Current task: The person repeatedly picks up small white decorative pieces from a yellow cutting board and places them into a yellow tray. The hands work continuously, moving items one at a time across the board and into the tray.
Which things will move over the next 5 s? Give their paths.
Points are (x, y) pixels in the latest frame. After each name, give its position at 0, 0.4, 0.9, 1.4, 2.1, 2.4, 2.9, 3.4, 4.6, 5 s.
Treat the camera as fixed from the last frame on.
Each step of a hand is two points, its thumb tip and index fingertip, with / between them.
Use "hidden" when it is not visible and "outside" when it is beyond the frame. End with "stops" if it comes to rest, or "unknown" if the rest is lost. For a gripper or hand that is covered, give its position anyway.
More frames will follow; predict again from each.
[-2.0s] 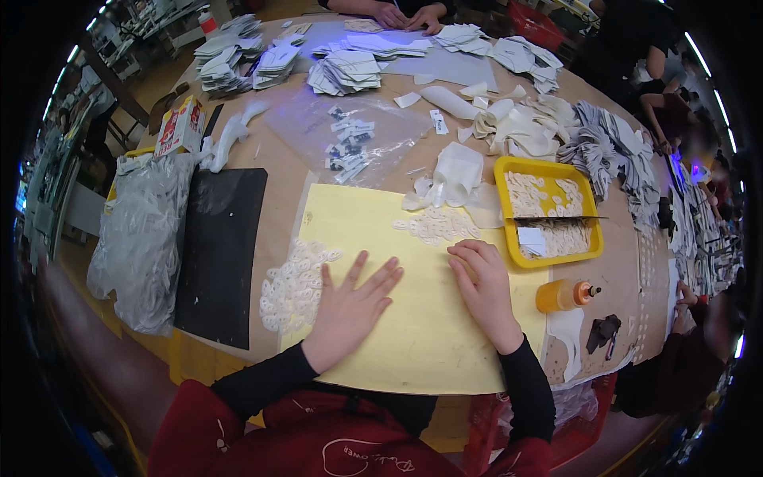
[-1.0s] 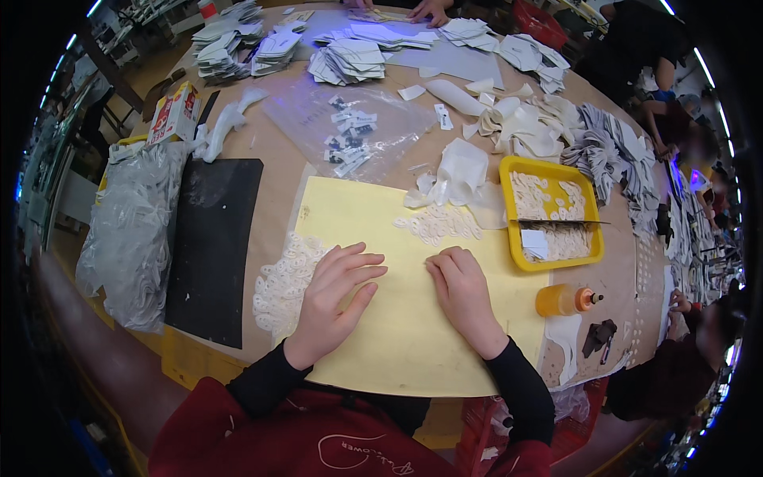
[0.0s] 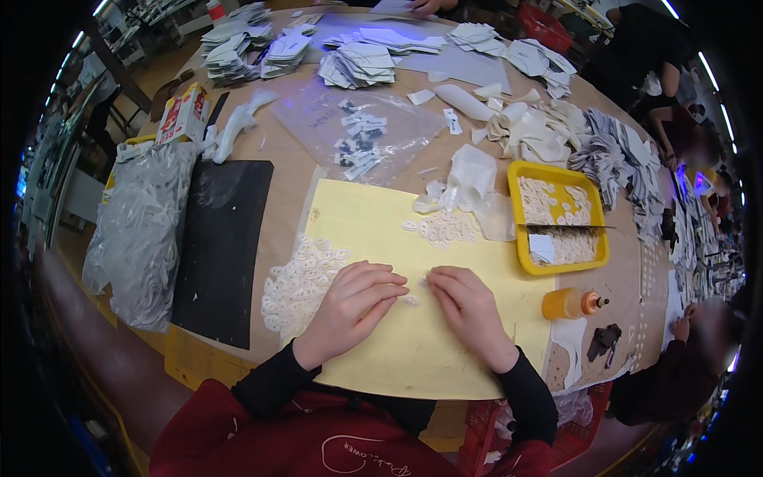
left hand: (390, 301)/(400, 291) (386, 297)/(396, 288) (386, 297)/(396, 289) (389, 304)/(399, 293) (407, 334)/(420, 298) (403, 323)/(409, 299) (408, 321)/(424, 298) (390, 299)/(398, 291) (400, 311)/(424, 284) (352, 268)/(353, 245)
right hand: (438, 288)/(435, 273) (446, 282)/(447, 258) (464, 265)/(465, 255) (453, 278)/(451, 268) (439, 292)/(441, 280) (431, 294)/(437, 285) (473, 273)/(477, 264) (465, 276)/(469, 271) (467, 271)/(470, 264) (452, 273)/(442, 259)

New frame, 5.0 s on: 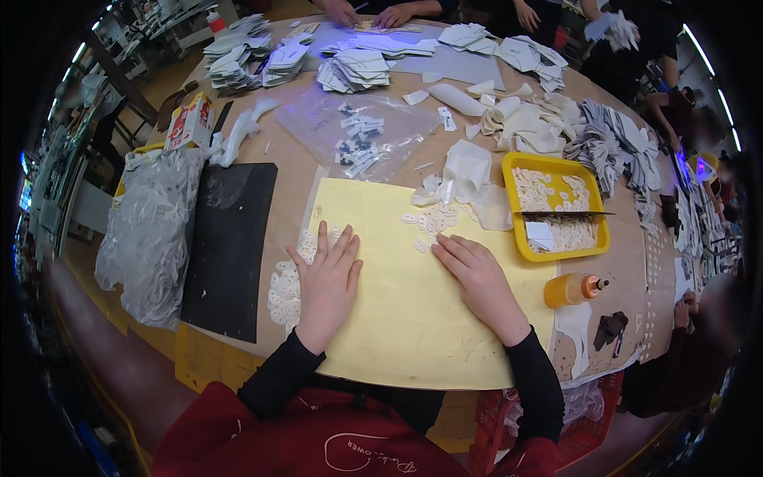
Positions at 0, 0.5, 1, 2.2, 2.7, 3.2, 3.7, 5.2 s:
small white oval piece: (420, 246) (420, 246) (420, 246) (407, 286) (397, 287) (388, 289) (391, 296) (392, 295)
small white oval piece: hidden hidden (432, 282) (404, 298) stops
small white oval piece: hidden hidden hidden (442, 276) (439, 274) (435, 274) (436, 274) (417, 280)
left hand: (355, 263)/(356, 242) (387, 290)/(398, 279) (394, 299)/(405, 291) (396, 307)/(403, 297) (383, 300)/(401, 284) (376, 284)/(387, 276) (390, 300)/(393, 292) (380, 284)/(384, 277)
right hand: (453, 265)/(443, 251) (459, 271)/(445, 250) (445, 283)/(443, 272) (439, 284)/(441, 270) (456, 266)/(457, 257) (443, 278)/(442, 269) (445, 278)/(446, 270) (439, 291)/(446, 285)

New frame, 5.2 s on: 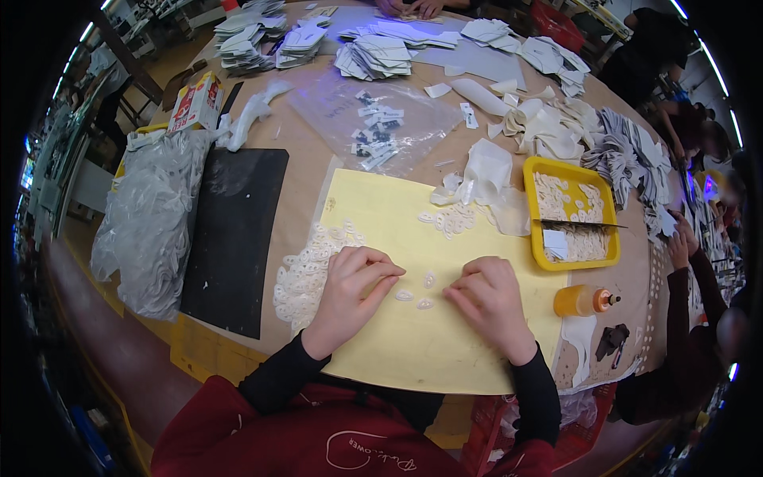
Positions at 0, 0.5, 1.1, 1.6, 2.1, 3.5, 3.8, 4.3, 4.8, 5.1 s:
crumpled white sheet: (486, 172) (486, 172) (486, 172) (477, 182) (472, 183) (472, 143) stops
left hand: (392, 283)/(396, 275) (419, 305)/(429, 280) (418, 319)/(427, 275) (382, 277)/(377, 238) (391, 290)/(392, 267) (396, 292)/(403, 277) (413, 346)/(434, 336) (410, 328)/(427, 316) (408, 320)/(419, 308) (401, 315)/(412, 306)
right hand: (451, 293)/(459, 287) (463, 278)/(467, 271) (464, 264)/(467, 238) (441, 284)/(438, 250) (474, 257)/(470, 232) (470, 244)/(470, 236) (478, 237)/(476, 229) (438, 313)/(436, 291) (438, 308)/(444, 296) (447, 320)/(445, 308)

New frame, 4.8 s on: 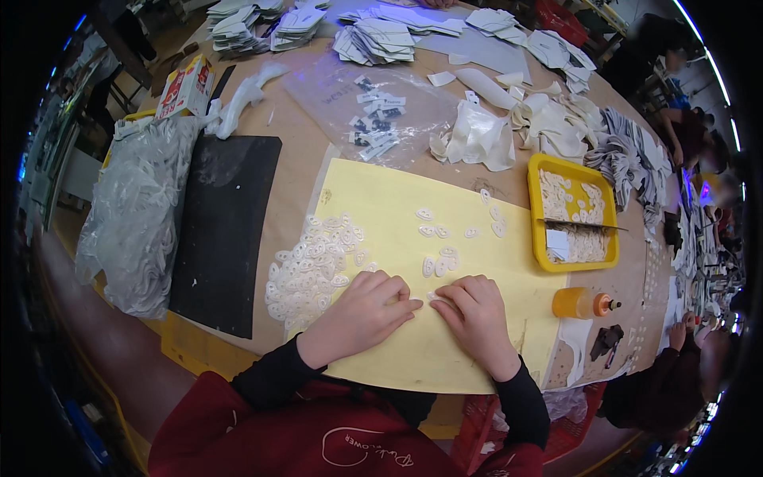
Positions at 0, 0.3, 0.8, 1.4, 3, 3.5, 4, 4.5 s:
left hand: (405, 319)/(417, 307) (398, 314)/(410, 305) (394, 316)/(405, 311) (397, 315)/(408, 309) (413, 334)/(423, 316) (409, 320)/(420, 307) (406, 314)/(417, 301) (401, 307)/(411, 296)
right hand: (436, 306)/(442, 294) (445, 319)/(443, 308) (428, 311)/(430, 301) (443, 308)/(438, 295) (448, 281)/(451, 271) (461, 272)/(456, 266) (451, 284)/(457, 272) (450, 300)/(456, 295)

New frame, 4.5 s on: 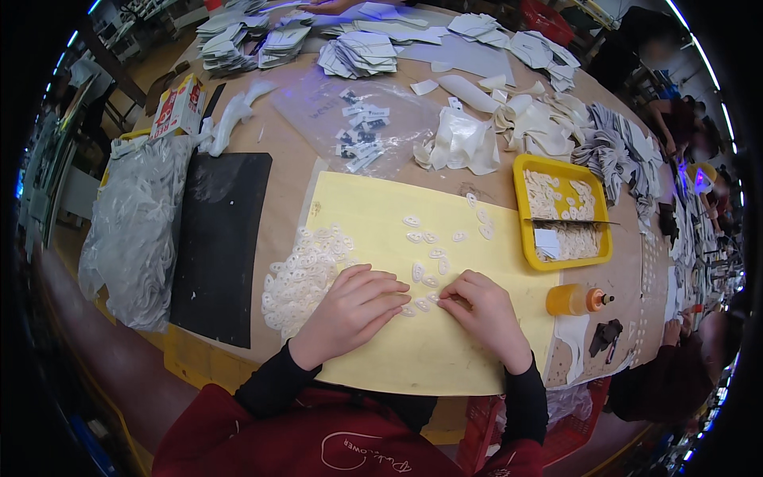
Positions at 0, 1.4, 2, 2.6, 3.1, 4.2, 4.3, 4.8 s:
small white oval piece: (417, 272) (419, 271) (421, 283) (417, 304) (420, 313) stops
right hand: (443, 303)/(449, 298) (432, 294)/(426, 279) (427, 292)/(432, 281) (430, 308)/(431, 298) (442, 284)/(446, 275) (427, 300)/(435, 293) (435, 288)/(440, 274) (436, 275)/(432, 236)

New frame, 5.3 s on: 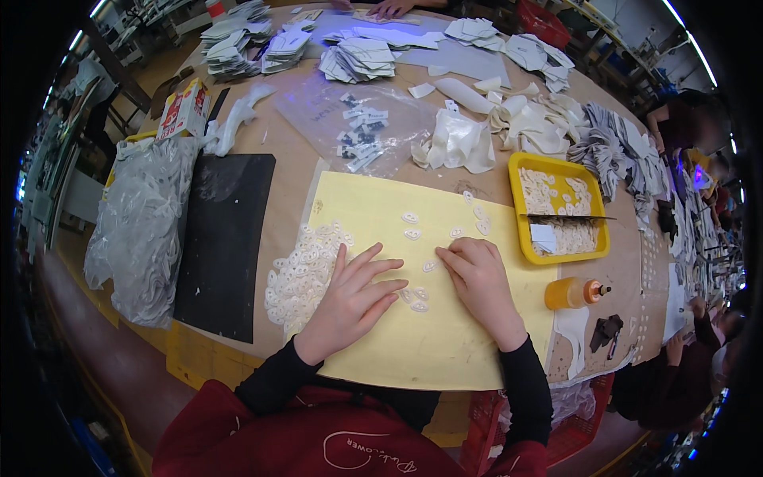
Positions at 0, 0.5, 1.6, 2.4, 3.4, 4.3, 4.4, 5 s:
small white oval piece: (412, 234) (412, 234) (430, 241) hidden hidden hidden hidden hidden
small white oval piece: (457, 234) (457, 234) (457, 234) (457, 234) (449, 253) hidden hidden hidden
right hand: (452, 268)/(440, 253) (453, 265)/(456, 258) (439, 244)/(437, 230) (402, 277)/(403, 235) (453, 246)/(451, 242) (466, 249)/(469, 241) (464, 248)/(466, 240) (448, 258)/(456, 253)

